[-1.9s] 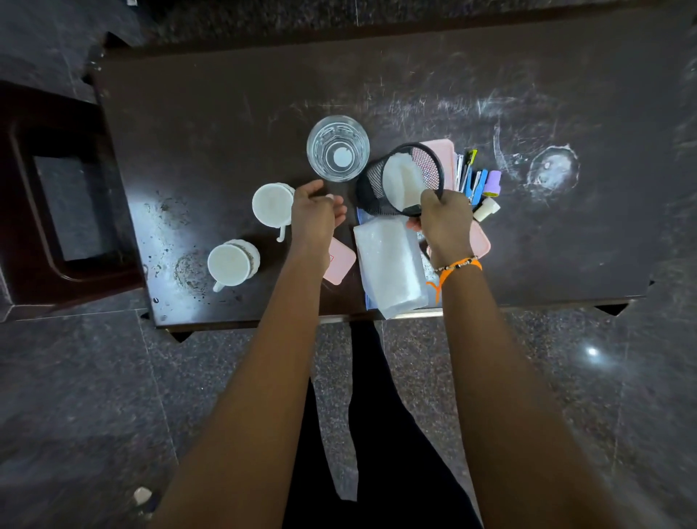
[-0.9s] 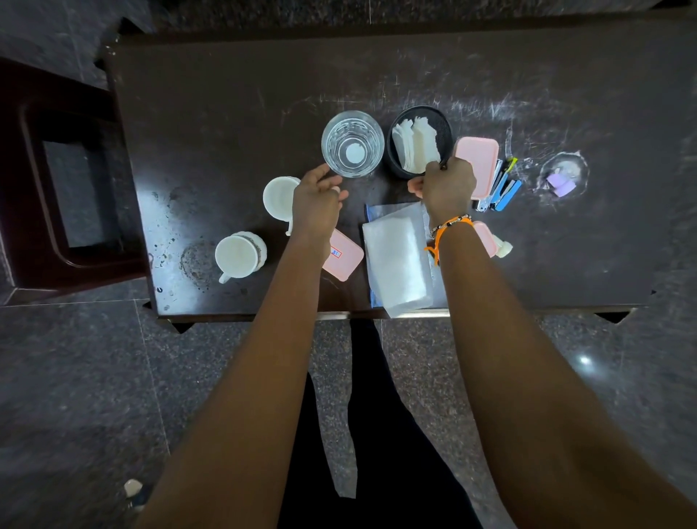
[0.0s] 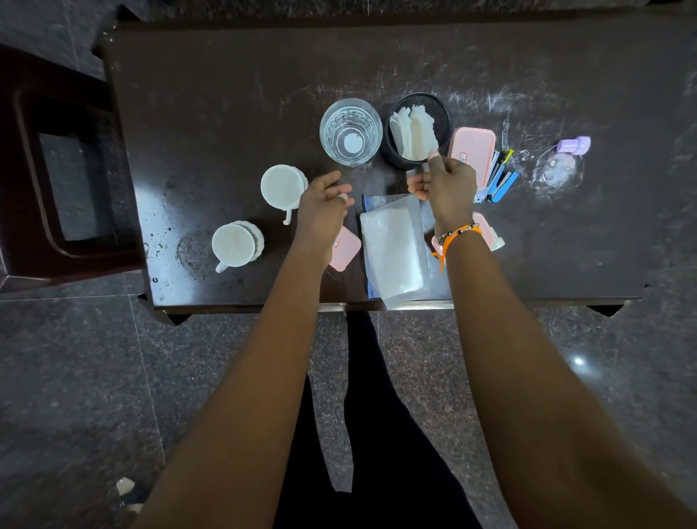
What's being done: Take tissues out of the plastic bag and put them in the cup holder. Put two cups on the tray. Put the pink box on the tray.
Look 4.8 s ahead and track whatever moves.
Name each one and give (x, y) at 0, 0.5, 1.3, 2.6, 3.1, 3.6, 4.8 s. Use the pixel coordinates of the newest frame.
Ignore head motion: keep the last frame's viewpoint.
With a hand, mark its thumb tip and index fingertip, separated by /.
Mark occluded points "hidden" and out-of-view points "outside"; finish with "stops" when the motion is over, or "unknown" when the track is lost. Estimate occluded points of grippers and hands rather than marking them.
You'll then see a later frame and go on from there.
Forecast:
white cup: (236, 243) (236, 243) (237, 237) outside outside outside hidden
white cup: (283, 187) (283, 187) (279, 184) outside outside outside hidden
left hand: (344, 201)/(339, 177) (289, 277)/(297, 273) (224, 267)/(230, 263) outside outside outside (410, 239)/(416, 242)
right hand: (433, 157)/(420, 170) (362, 236)/(345, 232) (285, 229)/(278, 221) outside outside outside (479, 222)/(468, 216)

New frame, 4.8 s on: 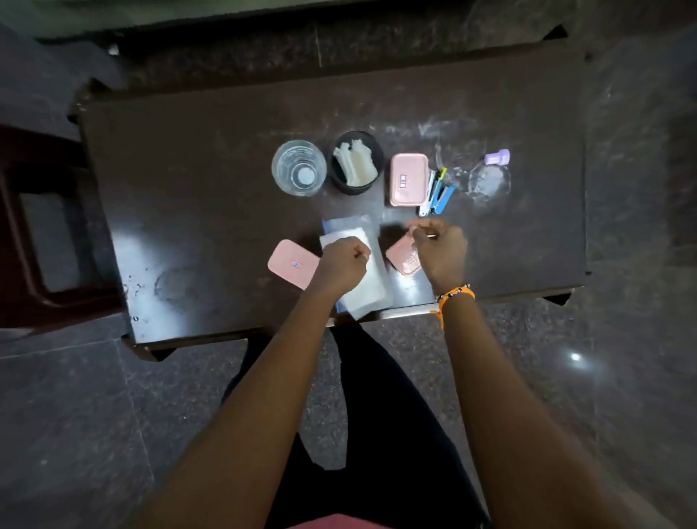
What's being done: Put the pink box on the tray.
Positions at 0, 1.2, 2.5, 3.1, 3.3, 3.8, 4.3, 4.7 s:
pink lidded box: (408, 180) (398, 230) outside outside outside outside stops
pink lidded box: (404, 254) (345, 263) outside outside hidden hidden hidden hidden
small white glue bottle: hidden hidden (383, 226) (383, 226) (383, 226) (383, 226) (383, 226) (392, 240)
left hand: (361, 254)/(368, 256) (320, 285)/(322, 274) outside outside outside outside (207, 293)/(222, 294) (296, 280)/(300, 280)
right hand: (418, 233)/(409, 229) (413, 244)/(414, 256) outside outside outside outside (270, 267)/(258, 258) (390, 244)/(387, 229)

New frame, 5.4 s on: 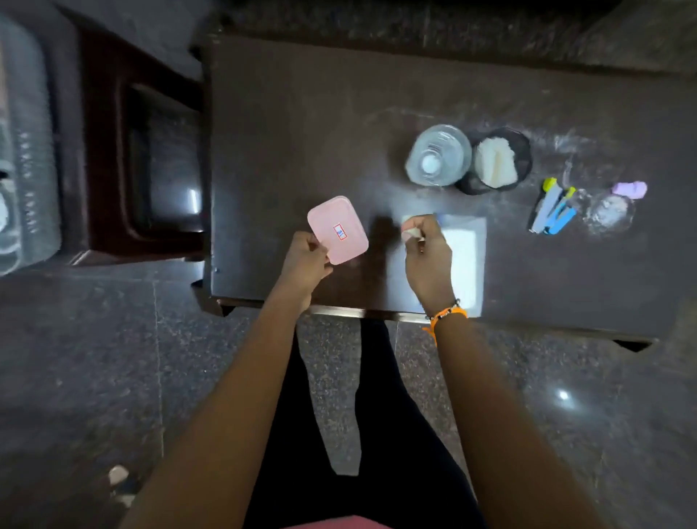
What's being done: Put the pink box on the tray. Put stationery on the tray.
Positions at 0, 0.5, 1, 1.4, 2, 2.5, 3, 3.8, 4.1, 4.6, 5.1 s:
pink lidded box: (338, 230) outside outside outside outside outside stops
small white glue bottle: (411, 233) (158, 199) (25, 131) outside outside stops
yellow-tipped metal stapler: (550, 204) (550, 204) (550, 204) (550, 204) (550, 204) (550, 204) (550, 204) (550, 204) (551, 195) (530, 222) (400, 238)
blue stapler: (561, 219) (561, 219) (561, 219) (561, 219) (561, 219) (561, 219) (561, 219) (564, 220) (560, 220) (563, 237) (446, 237)
left hand: (323, 243)/(323, 242) outside outside outside outside (84, 148)/(104, 139) (422, 239)/(436, 241) (529, 233)/(551, 215) (548, 221)/(541, 217) (509, 252)/(519, 259) (392, 285)/(413, 267)
right hand: (412, 236)/(405, 230) (135, 211)/(128, 196) outside outside outside (114, 125)/(95, 118) (473, 241)/(464, 231) (567, 236)/(565, 226) (568, 233)/(565, 218) (553, 250)/(563, 244) (449, 246)/(455, 243)

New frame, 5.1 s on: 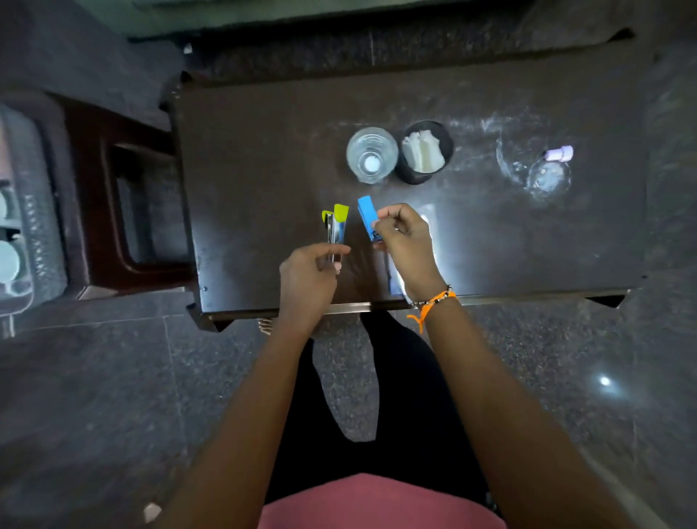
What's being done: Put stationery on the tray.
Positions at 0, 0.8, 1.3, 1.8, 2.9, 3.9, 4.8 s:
yellow-tipped metal stapler: (335, 227) (4, 282) outside outside outside outside outside
blue stapler: (369, 218) (38, 269) outside outside outside outside outside
left hand: (334, 268)/(350, 249) (16, 334)/(28, 290) outside outside outside (51, 196)/(55, 196) (441, 207)/(457, 210)
right hand: (377, 226)/(376, 221) (35, 278)/(44, 267) outside outside outside (77, 179)/(75, 192) (518, 179)/(516, 171)

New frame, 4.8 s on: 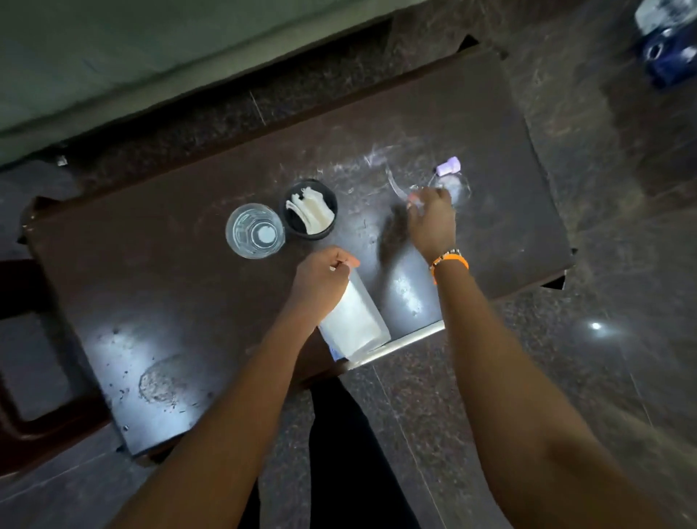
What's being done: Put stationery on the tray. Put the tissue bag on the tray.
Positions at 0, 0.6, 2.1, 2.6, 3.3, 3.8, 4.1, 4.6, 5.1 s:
small purple bottle: (448, 167) (417, 209) outside outside outside stops
plastic bag of tissues: (353, 316) (353, 316) (353, 316) (353, 316) (353, 316) (353, 316) (338, 306) (277, 339) (164, 402)
left hand: (342, 268)/(359, 266) (337, 261)/(353, 259) outside outside outside (237, 359)/(256, 351) (289, 339)/(306, 336) (242, 336)/(196, 297) (105, 402)/(88, 425)
right hand: (415, 209)/(411, 199) (422, 214)/(413, 206) outside outside outside (314, 322)/(312, 317) (341, 321)/(367, 287) (277, 348)/(280, 338) (152, 400)/(163, 386)

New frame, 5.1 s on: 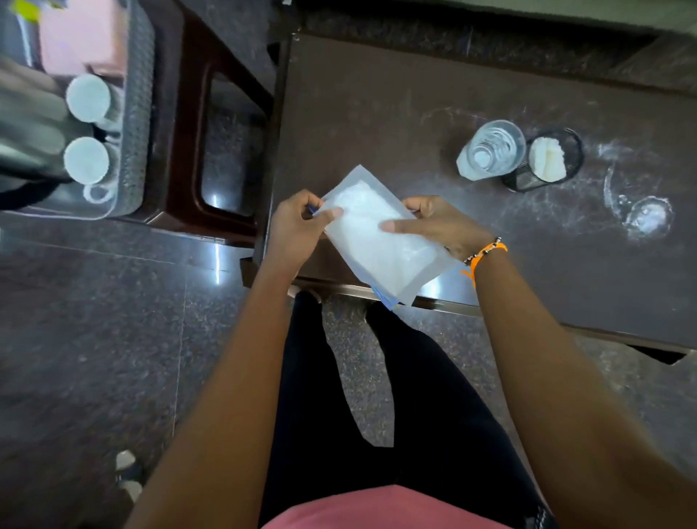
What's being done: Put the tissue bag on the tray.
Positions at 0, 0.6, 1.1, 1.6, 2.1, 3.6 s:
plastic bag of tissues: (381, 236) (274, 194) (100, 57) outside (13, 19) hidden
left hand: (338, 208)/(325, 216) (209, 188)/(219, 189) (18, 103)/(32, 99) (59, 109)/(56, 94) (57, 106)/(60, 96) (480, 195)/(465, 173)
right hand: (382, 227)/(383, 224) (301, 183)/(305, 171) (174, 81)/(156, 58) (57, 21)/(49, 1) (53, 29)/(57, 28) (548, 202)/(571, 179)

